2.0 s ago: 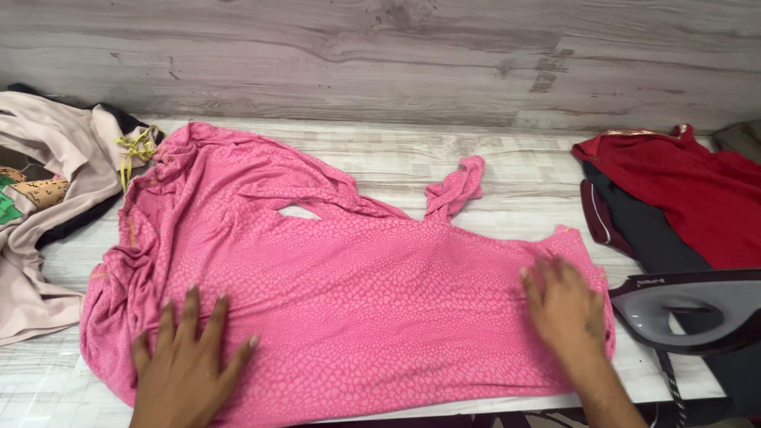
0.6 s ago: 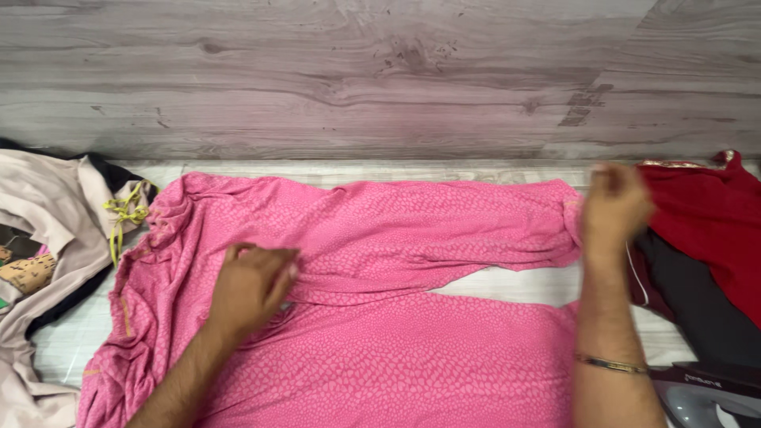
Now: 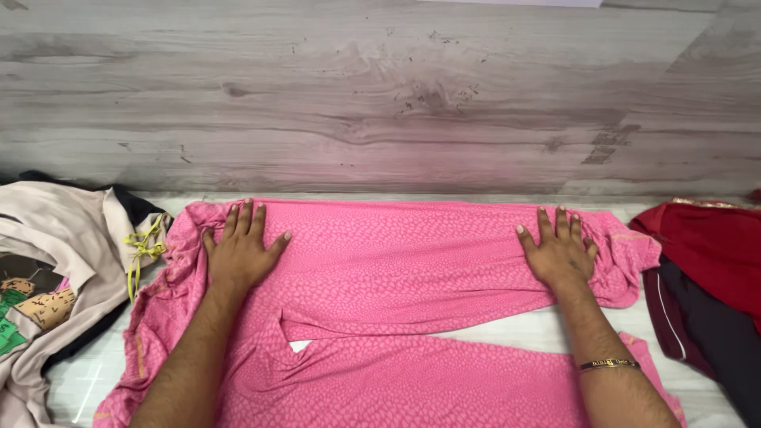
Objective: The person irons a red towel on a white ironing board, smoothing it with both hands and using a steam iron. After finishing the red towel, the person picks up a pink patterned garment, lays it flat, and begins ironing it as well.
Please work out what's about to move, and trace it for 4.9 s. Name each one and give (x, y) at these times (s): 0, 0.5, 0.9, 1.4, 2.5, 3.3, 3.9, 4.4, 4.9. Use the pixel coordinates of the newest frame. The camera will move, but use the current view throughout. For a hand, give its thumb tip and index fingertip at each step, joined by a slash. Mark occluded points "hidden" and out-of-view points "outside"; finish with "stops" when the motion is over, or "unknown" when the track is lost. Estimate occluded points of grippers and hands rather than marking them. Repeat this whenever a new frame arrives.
pink patterned pants: (357, 321) (363, 310) (361, 308) (377, 347) (369, 319) (368, 347) (387, 361) (400, 352) (407, 318)
left hand: (288, 236)/(259, 205) (313, 241)/(284, 212) (333, 253)/(304, 223) (374, 383)/(353, 326) (345, 337)/(334, 282) outside/(358, 362) outside/(412, 365) (580, 427)/(550, 379) (724, 397)/(698, 378)
right hand: (520, 231)/(542, 208) (515, 220)/(540, 208) (515, 218)/(538, 202) (496, 380)/(516, 328) (506, 368)/(535, 324) outside outside outside outside

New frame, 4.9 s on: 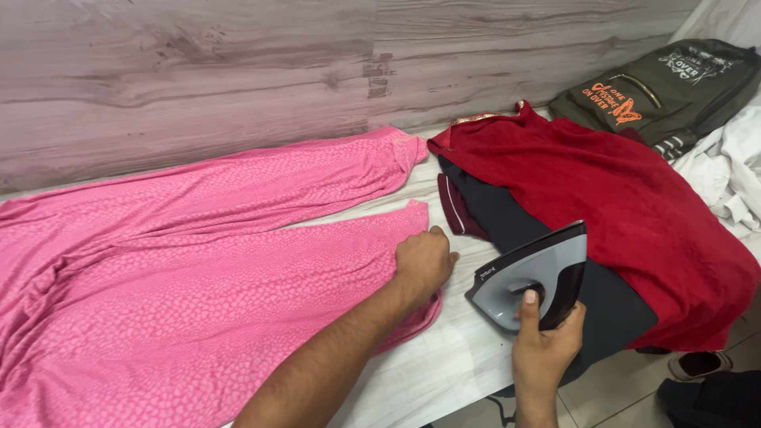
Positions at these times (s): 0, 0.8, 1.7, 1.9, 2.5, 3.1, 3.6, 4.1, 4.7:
pink patterned pants: (178, 273) (193, 274) (142, 295) (144, 298) (125, 296) (140, 281) (135, 285) (127, 280) (134, 305)
grey and maroon electric iron: (531, 283) (576, 287) (285, 326) (273, 328) (390, 286) (287, 323) (413, 287) (296, 317) (426, 280)
left hand: (450, 253)/(437, 247) (464, 296)/(471, 283) (228, 321)/(209, 284) (234, 325)/(208, 283) (245, 331)/(198, 281) (260, 360)/(211, 278) (262, 361)/(227, 283) (261, 355)/(220, 281) (271, 358)/(227, 286)
right hand: (529, 295)/(545, 296) (585, 304)/(609, 298) (268, 312)/(274, 271) (249, 322)/(267, 261) (404, 288)/(392, 237) (304, 332)/(280, 278) (430, 297)/(424, 242) (321, 323)/(299, 268) (440, 284)/(437, 231)

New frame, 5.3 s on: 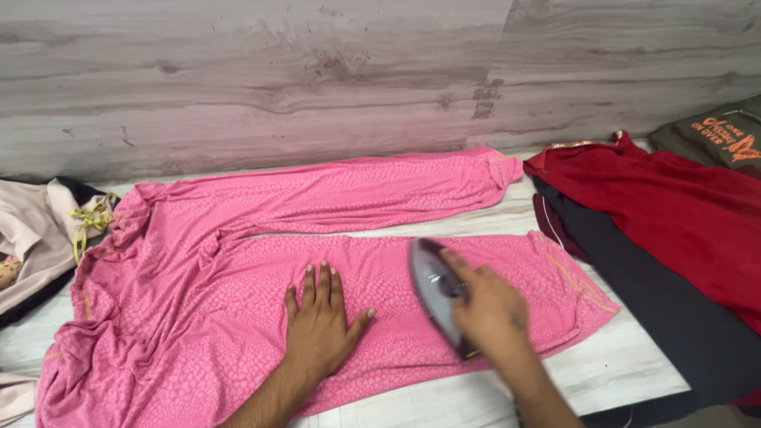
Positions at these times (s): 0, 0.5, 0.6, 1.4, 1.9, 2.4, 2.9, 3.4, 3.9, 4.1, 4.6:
pink patterned pants: (291, 259) (282, 258) (278, 256) (269, 259) (284, 258) (258, 261) (259, 262) (259, 265) (293, 262) (284, 260) (276, 254)
grey and maroon electric iron: (442, 294) (503, 282) (458, 290) (416, 288) (253, 330) (278, 311) (269, 323) (286, 330) (313, 347) (338, 307) (307, 302)
left hand: (372, 310)/(329, 268) (370, 302)/(328, 260) (371, 304)/(329, 261) (336, 307)/(310, 266) (220, 357)/(187, 324) (211, 360)/(170, 331) (202, 363)/(165, 332) (204, 351)/(177, 332) (323, 314)/(268, 285) (348, 283)/(308, 247) (310, 278)/(280, 242)
right hand: (461, 300)/(449, 252) (514, 285)/(511, 238) (479, 294)/(467, 246) (422, 290)/(430, 243) (251, 329)/(249, 287) (296, 309)/(257, 277) (294, 310)/(242, 287) (273, 344)/(269, 280) (359, 292)/(370, 248) (375, 293)/(383, 254) (382, 293)/(390, 256)

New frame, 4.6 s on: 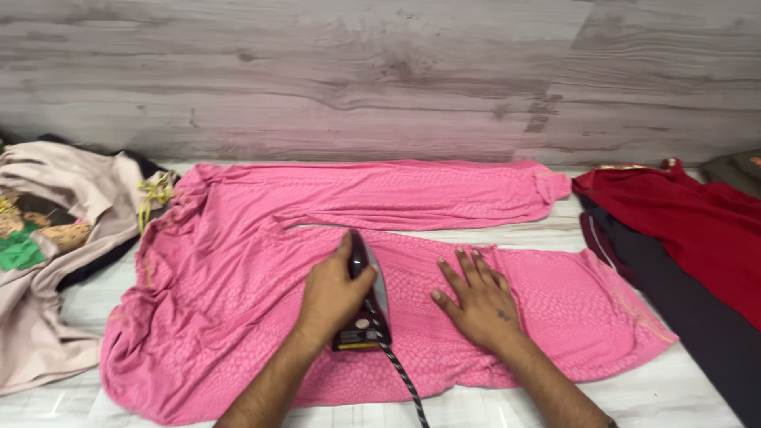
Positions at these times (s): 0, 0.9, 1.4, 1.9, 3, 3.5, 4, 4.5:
pink patterned pants: (333, 244) (326, 256) (333, 253) (325, 247) (291, 267) (309, 291) (313, 293) (330, 279)
grey and maroon electric iron: (360, 294) (187, 316) (124, 331) (141, 338) (177, 261) (177, 261) (206, 298) (182, 284)
left hand: (371, 270)/(342, 233) (192, 295)/(174, 253) (120, 321)/(91, 278) (145, 327)/(123, 279) (134, 250)/(105, 220) (153, 279)/(112, 237) (132, 248)/(120, 224) (121, 247)/(127, 234)
right hand: (434, 295)/(442, 259) (250, 303)/(248, 262) (263, 308)/(258, 268) (272, 328)/(262, 286) (265, 211)/(290, 181) (352, 242)/(368, 208) (161, 302)/(199, 244) (162, 271)/(168, 226)

